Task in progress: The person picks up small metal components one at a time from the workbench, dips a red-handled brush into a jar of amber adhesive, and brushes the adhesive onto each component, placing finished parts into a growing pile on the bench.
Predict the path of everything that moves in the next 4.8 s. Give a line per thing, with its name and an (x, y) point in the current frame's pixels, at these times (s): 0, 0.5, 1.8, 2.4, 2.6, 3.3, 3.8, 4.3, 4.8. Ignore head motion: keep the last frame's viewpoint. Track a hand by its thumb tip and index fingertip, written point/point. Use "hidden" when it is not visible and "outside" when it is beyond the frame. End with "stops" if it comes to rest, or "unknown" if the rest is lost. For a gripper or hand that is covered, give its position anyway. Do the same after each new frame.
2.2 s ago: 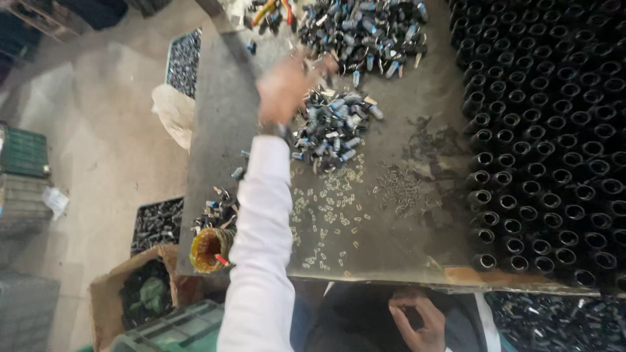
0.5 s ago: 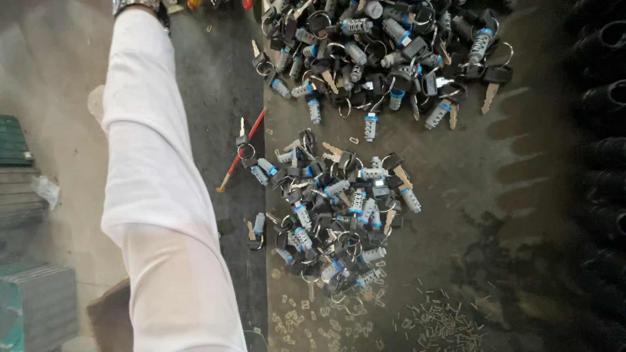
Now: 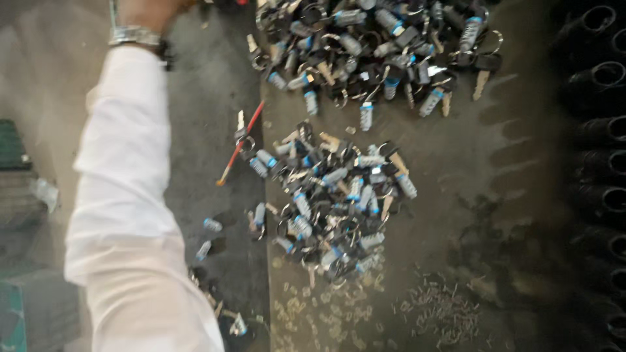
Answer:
small heap of lock cylinders with keys: (331, 203) (331, 203) (331, 203) (331, 203) (331, 203) (334, 209) (344, 250) (340, 259) (340, 259)
grey and blue lock cylinder with keys: (259, 216) (259, 216) (259, 216) (259, 216) (259, 216) (259, 216) (259, 232) (258, 248) outside
right hand: (408, 349)/(419, 330) outside/(433, 341) outside/(446, 339) outside/(425, 346) outside/(427, 343) outside outside outside outside

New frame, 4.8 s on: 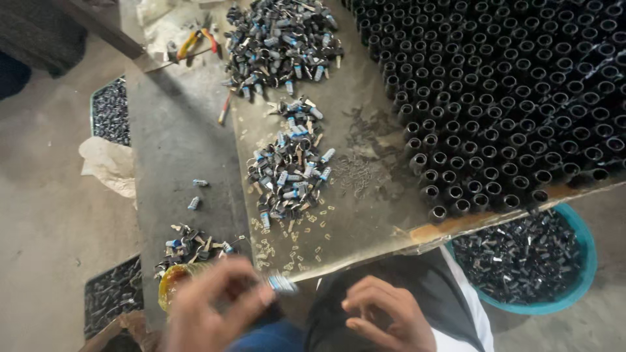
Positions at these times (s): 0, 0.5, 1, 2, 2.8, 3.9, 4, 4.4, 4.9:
red-handled brush: (191, 313) (191, 313) (191, 313) (191, 313) (191, 313) (191, 313) (191, 313) (191, 313) (179, 303)
grey and blue lock cylinder with keys: (280, 285) (372, 300) (420, 273) (385, 262) (410, 286) (349, 283) (344, 286) (348, 275) (354, 275)
left hand: (263, 288)/(252, 275) (354, 279)/(361, 279) (355, 249)/(350, 229) (340, 266)/(341, 260) (405, 298)/(406, 290) (341, 286)/(331, 278) (334, 290)/(324, 281) (220, 321)/(196, 331) (189, 295)/(186, 292)
right hand: (352, 325)/(351, 306) (372, 301)/(370, 282) (417, 284)/(419, 270) (385, 269)/(383, 261) (416, 298)/(421, 291) (356, 292)/(358, 279) (350, 296)/(349, 286) (350, 287)/(352, 280) (357, 288)/(360, 280)

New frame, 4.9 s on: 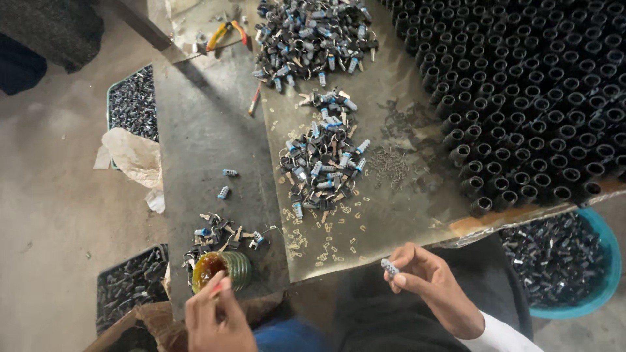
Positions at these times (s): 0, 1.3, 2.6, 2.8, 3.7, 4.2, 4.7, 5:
red-handled brush: (217, 288) (330, 260) (178, 302) stops
grey and blue lock cylinder with keys: hidden hidden hidden (329, 193) (451, 225) (449, 208) (472, 261) (489, 273)
left hand: (225, 282)/(222, 279) (312, 262)/(323, 258) (318, 219)/(313, 213) (338, 193)/(330, 188) (396, 223)/(394, 217) (438, 220)/(432, 199) (450, 230)/(446, 218) (455, 220)/(448, 182)
right hand: (396, 279)/(398, 272) (403, 268)/(408, 263) (542, 256)/(557, 241) (508, 268)/(520, 256) (418, 264)/(413, 279) (451, 267)/(443, 273) (461, 275)/(459, 264) (474, 291)/(481, 282)

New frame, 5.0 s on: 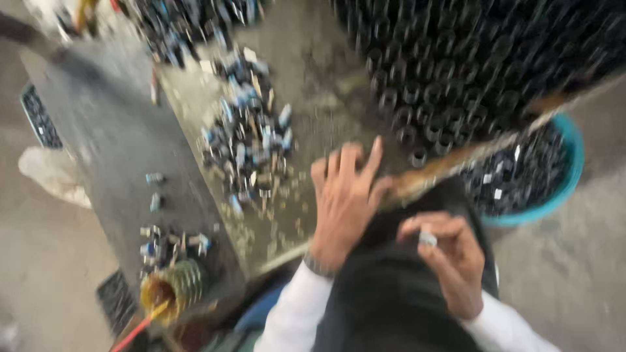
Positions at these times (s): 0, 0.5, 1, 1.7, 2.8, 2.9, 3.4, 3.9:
red-handled brush: (140, 327) (140, 327) (140, 327) (140, 327) (140, 327) (140, 327) (140, 327) (112, 350)
grey and blue lock cylinder with keys: (427, 239) (396, 221) (350, 232) (331, 244) (336, 238) (335, 240) (322, 269) (332, 272)
left hand: (394, 181)/(378, 141) (344, 232)/(343, 220) (326, 239)/(321, 232) (333, 245)/(325, 239) (340, 243)/(330, 240) (339, 245)/(328, 241) (307, 275)/(299, 269) (118, 350)/(109, 348)
right hand: (423, 249)/(429, 238) (403, 230)/(398, 219) (366, 236)/(359, 226) (354, 254)/(356, 239) (365, 237)/(350, 229) (365, 239)/(351, 231) (350, 261)/(338, 267) (359, 266)/(347, 259)

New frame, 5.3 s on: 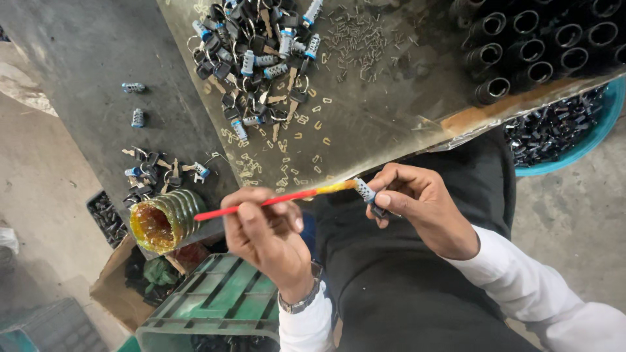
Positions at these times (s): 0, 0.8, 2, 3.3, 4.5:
red-handled brush: (276, 200) (123, 278) stops
grey and blue lock cylinder with keys: hidden hidden (385, 170) (407, 184) (389, 199)
left hand: (247, 204)/(265, 196) (80, 313)/outside (377, 216)/(363, 196) (361, 141)/(334, 99) (376, 200)/(373, 191)

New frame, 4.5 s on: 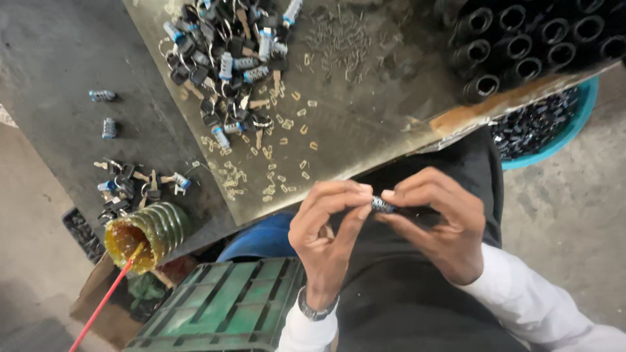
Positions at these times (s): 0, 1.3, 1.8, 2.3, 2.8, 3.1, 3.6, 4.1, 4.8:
red-handled brush: (106, 298) (106, 298) (104, 304) (109, 317) (234, 297) (283, 256) (295, 238) outside (90, 317)
grey and blue lock cylinder with keys: (381, 204) (386, 232) (365, 256) (375, 254) (375, 261) (394, 229) (387, 219) (469, 161) hidden
left hand: (368, 206)/(365, 197) (368, 240)/(363, 229) (105, 318)/(84, 319) outside/(84, 340) (169, 346)/(188, 315) (223, 279)/(244, 258) (240, 253)/(256, 240) outside (255, 135)/(248, 122)
right hand: (383, 217)/(394, 197) (394, 220)/(400, 221) (371, 251)/(369, 242) (389, 255)/(380, 239) (389, 266)/(402, 256) (398, 242)/(422, 230) (393, 232)/(412, 217) (468, 175)/(482, 167) (451, 164)/(450, 163)

